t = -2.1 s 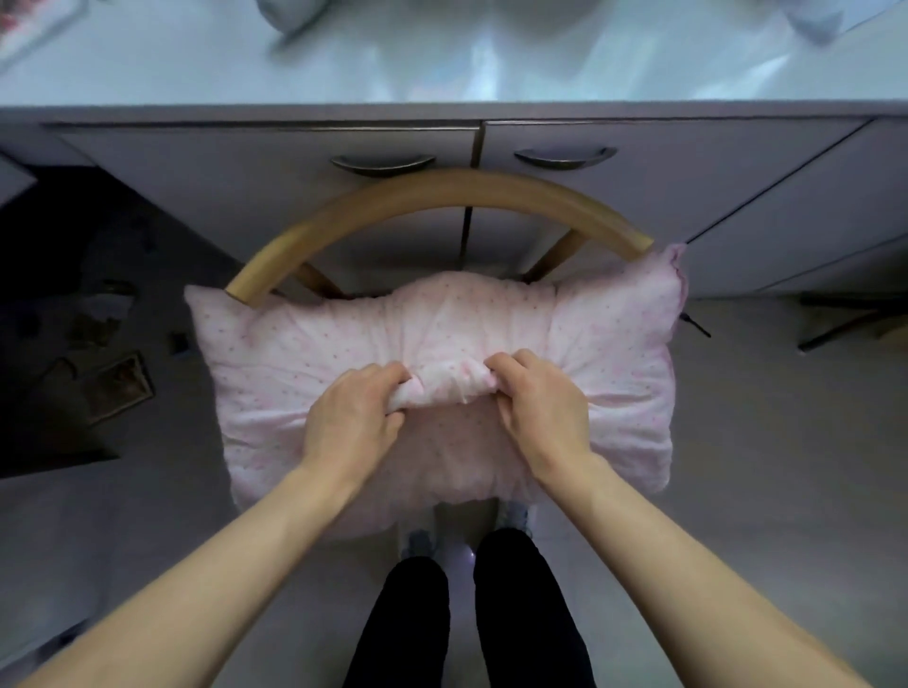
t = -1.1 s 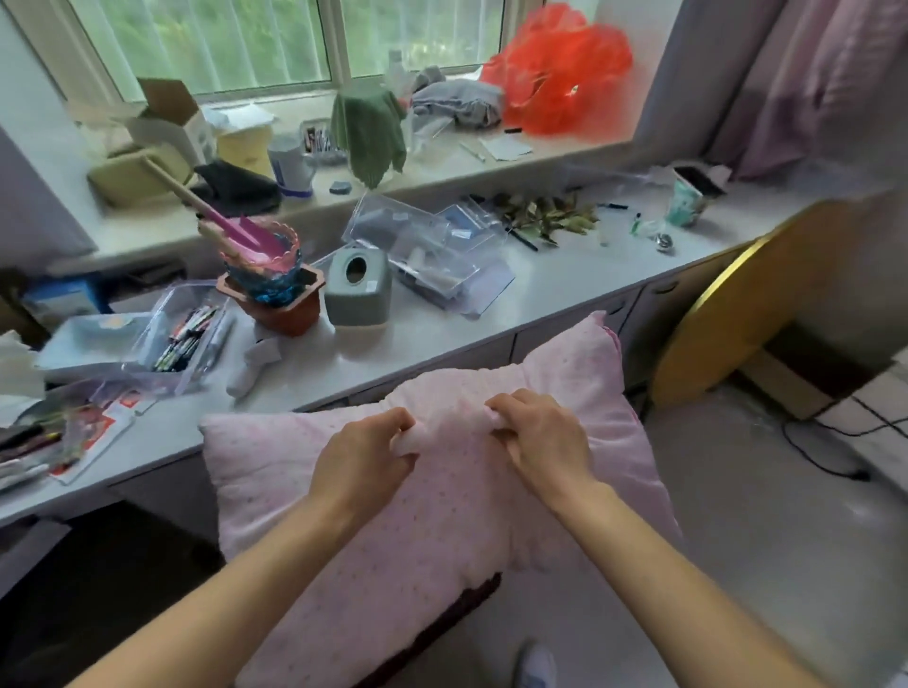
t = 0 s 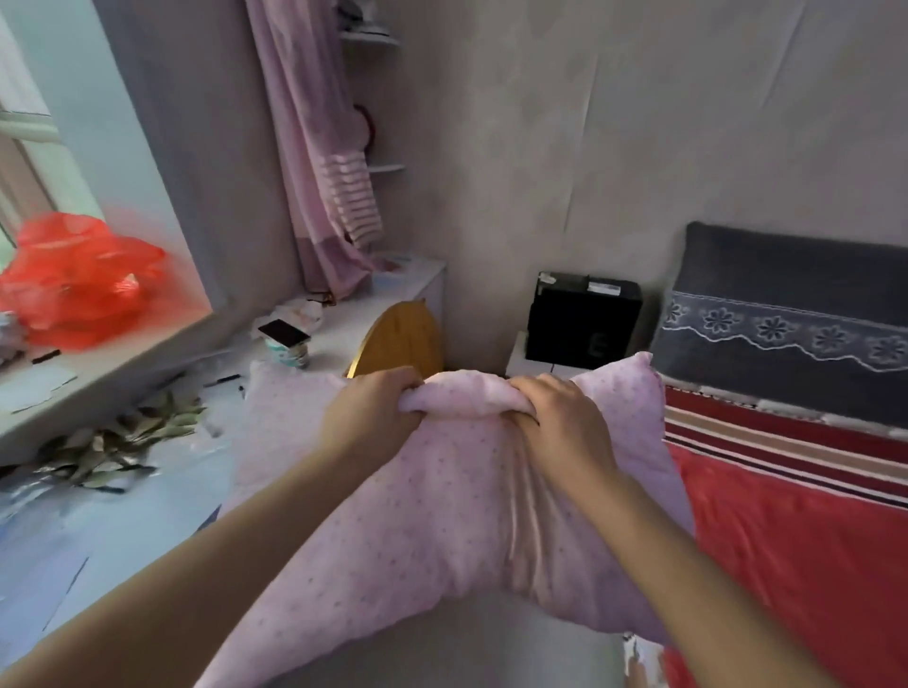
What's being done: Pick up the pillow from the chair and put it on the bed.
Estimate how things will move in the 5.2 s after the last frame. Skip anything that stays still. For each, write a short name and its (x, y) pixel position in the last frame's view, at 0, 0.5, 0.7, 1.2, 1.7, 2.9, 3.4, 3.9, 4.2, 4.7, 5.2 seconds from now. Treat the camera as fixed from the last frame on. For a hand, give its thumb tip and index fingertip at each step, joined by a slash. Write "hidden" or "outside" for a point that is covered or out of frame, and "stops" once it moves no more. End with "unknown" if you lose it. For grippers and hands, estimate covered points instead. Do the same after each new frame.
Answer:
pink polka-dot pillow: (457, 482) (589, 409) (639, 398) (729, 365) (761, 327) (896, 345) (890, 383) (867, 440) (861, 456) (873, 459) (853, 473)
left hand: (414, 405)/(418, 400) (574, 347)/(581, 344) (628, 342)/(634, 339) (719, 322)/(724, 317) (769, 299)/(773, 299) outside outside (871, 429)/(869, 432) (873, 447)/(876, 450) (892, 457)/outside (865, 472)/(881, 486)
right hand: (512, 407)/(504, 391) (657, 377)/(657, 359) (704, 376)/(710, 363) (789, 358)/(794, 351) (823, 327)/(831, 323) outside outside (887, 464)/(901, 464) (891, 477)/outside (874, 466)/(894, 480) (834, 467)/(865, 493)

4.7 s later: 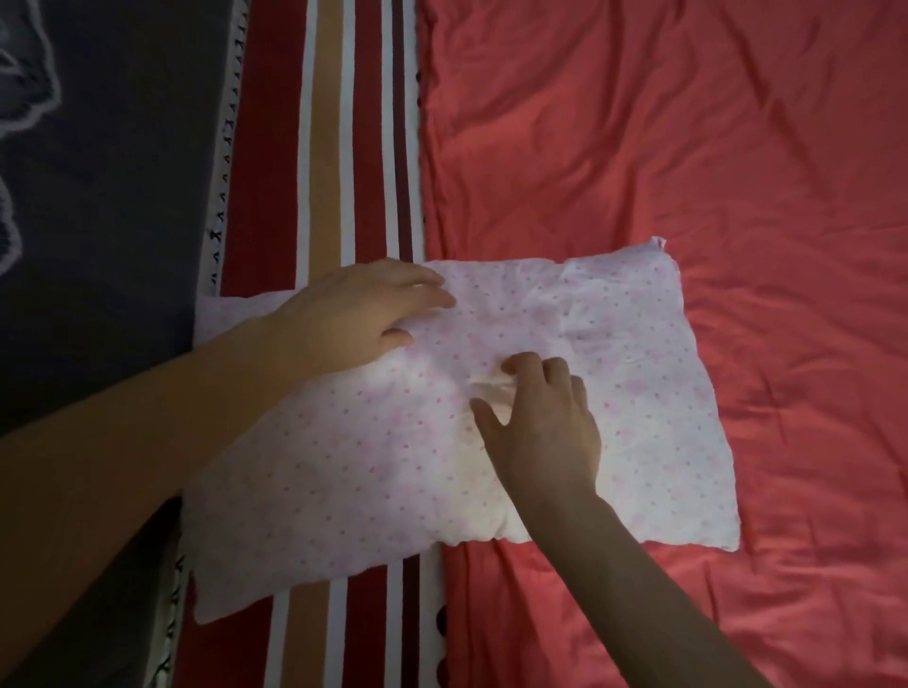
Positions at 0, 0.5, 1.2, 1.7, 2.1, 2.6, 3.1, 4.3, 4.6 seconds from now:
pink polka-dot pillow: (461, 400) (453, 409) (431, 406) (340, 231) (309, 340) (355, 417) (372, 417) (377, 401) (356, 398)
left hand: (410, 333)/(451, 293) (431, 374)/(455, 350) (379, 292)/(409, 285) (211, 153)/(251, 110) (218, 187)/(236, 154) (323, 385)/(312, 339) (327, 368)/(298, 317) (368, 391)/(327, 353) (340, 360)/(312, 325)
right hand: (474, 395)/(507, 366) (433, 435)/(492, 391) (484, 366)/(472, 349) (420, 191)/(399, 159) (408, 184)/(372, 130) (386, 379)/(389, 321) (385, 369)/(407, 306) (388, 388)/(439, 341) (364, 357)/(407, 332)

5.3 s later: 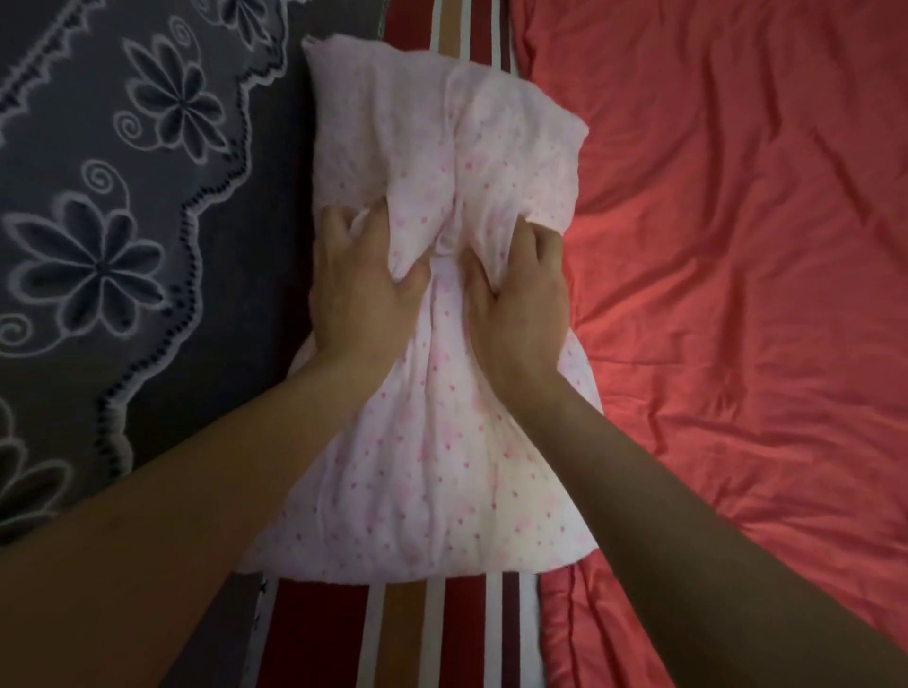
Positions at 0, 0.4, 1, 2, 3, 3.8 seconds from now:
pink polka-dot pillow: (440, 312) (417, 309) (425, 304) (441, 307) (439, 328) (439, 328)
left hand: (426, 252)/(390, 207) (417, 288)/(353, 231) (411, 280)/(383, 252) (419, 303)/(354, 258) (424, 420)/(379, 365) (430, 447)/(394, 385)
right hand: (473, 249)/(510, 223) (423, 297)/(489, 247) (454, 281)/(482, 244) (464, 306)/(514, 255) (474, 423)/(511, 368) (492, 434)/(516, 383)

